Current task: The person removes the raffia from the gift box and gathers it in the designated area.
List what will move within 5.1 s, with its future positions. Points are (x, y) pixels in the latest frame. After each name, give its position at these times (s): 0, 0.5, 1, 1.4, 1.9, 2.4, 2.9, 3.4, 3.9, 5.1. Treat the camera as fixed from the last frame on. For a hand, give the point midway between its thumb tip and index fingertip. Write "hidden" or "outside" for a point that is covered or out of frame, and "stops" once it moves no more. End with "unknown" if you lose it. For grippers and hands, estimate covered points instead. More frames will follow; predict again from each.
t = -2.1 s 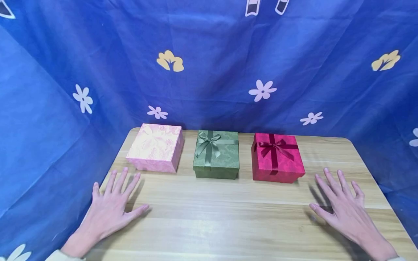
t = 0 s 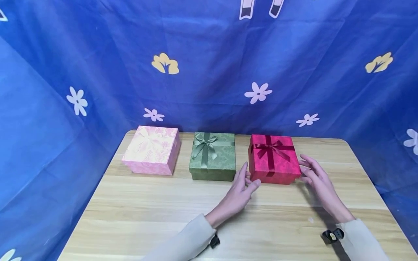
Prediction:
red gift box lid with bow: (275, 154) (276, 154) (276, 154) (276, 153) (280, 151) (283, 151) (292, 152) (298, 174) (290, 194) (278, 207)
left hand: (242, 170) (242, 155) (245, 151) (245, 149) (247, 148) (251, 149) (252, 150) (252, 163) (254, 191) (249, 203)
right hand: (292, 161) (284, 154) (283, 156) (285, 154) (288, 151) (296, 154) (302, 158) (317, 169) (309, 195) (290, 201)

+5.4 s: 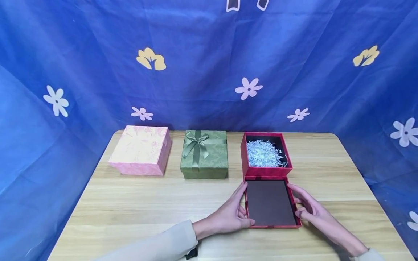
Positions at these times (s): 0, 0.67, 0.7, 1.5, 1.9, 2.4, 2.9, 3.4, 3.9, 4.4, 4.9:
bunch of light blue raffia: (264, 154) (264, 154) (264, 154) (264, 154) (262, 154) (256, 154) (255, 155) (255, 153) (263, 151) (285, 136) (316, 120)
left hand: (241, 202) (238, 195) (238, 193) (244, 156) (246, 152) stops
right hand: (281, 198) (281, 193) (281, 191) (264, 147) (250, 149) (241, 155) (235, 158) (238, 159) (247, 149) (269, 131) (301, 114)

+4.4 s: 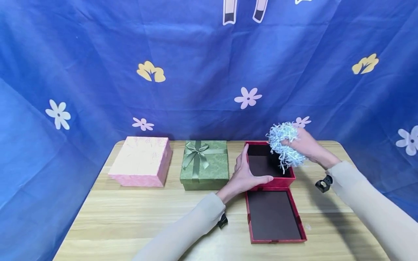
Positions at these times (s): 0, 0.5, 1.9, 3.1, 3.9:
bunch of light blue raffia: (285, 144) (317, 128) (306, 143) stops
left hand: (249, 159) (249, 159) (249, 159) (244, 156) (222, 156)
right hand: (270, 139) (302, 121) (299, 135) (316, 150) (285, 161)

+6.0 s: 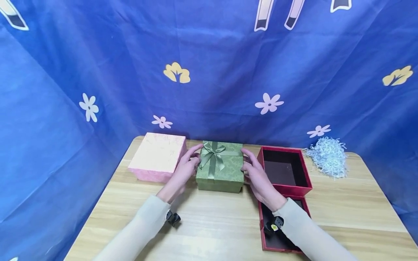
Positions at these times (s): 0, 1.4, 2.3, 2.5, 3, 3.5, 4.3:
green gift box lid with bow: (221, 161) (223, 153) (221, 161) (221, 169) (225, 191) (221, 213) (219, 215)
left hand: (190, 153) (188, 147) (181, 163) (180, 172) (181, 189) (183, 206) (186, 220)
right hand: (231, 160) (235, 150) (237, 166) (238, 172) (238, 198) (239, 207) (227, 225)

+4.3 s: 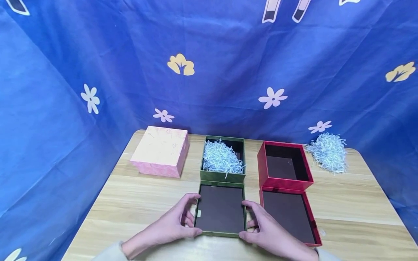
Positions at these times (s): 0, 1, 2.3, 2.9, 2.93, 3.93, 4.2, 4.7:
bunch of light blue raffia: (221, 157) (221, 157) (213, 156) (212, 160) (212, 160) (227, 148) (232, 142) (254, 132)
left hand: (190, 214) (186, 191) (202, 152) stops
right hand: (230, 219) (229, 190) (199, 157) (195, 162) (195, 163) (210, 141) (216, 135) (239, 126)

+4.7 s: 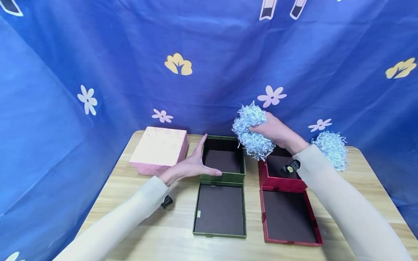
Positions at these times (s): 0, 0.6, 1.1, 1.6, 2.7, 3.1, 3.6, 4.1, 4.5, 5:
bunch of light blue raffia: (253, 131) (306, 128) (335, 146) (342, 169) (343, 172) stops
right hand: (238, 125) (293, 117) (330, 134) (335, 156) (333, 157) (345, 159) (342, 163) (299, 163) (257, 155) (212, 154)

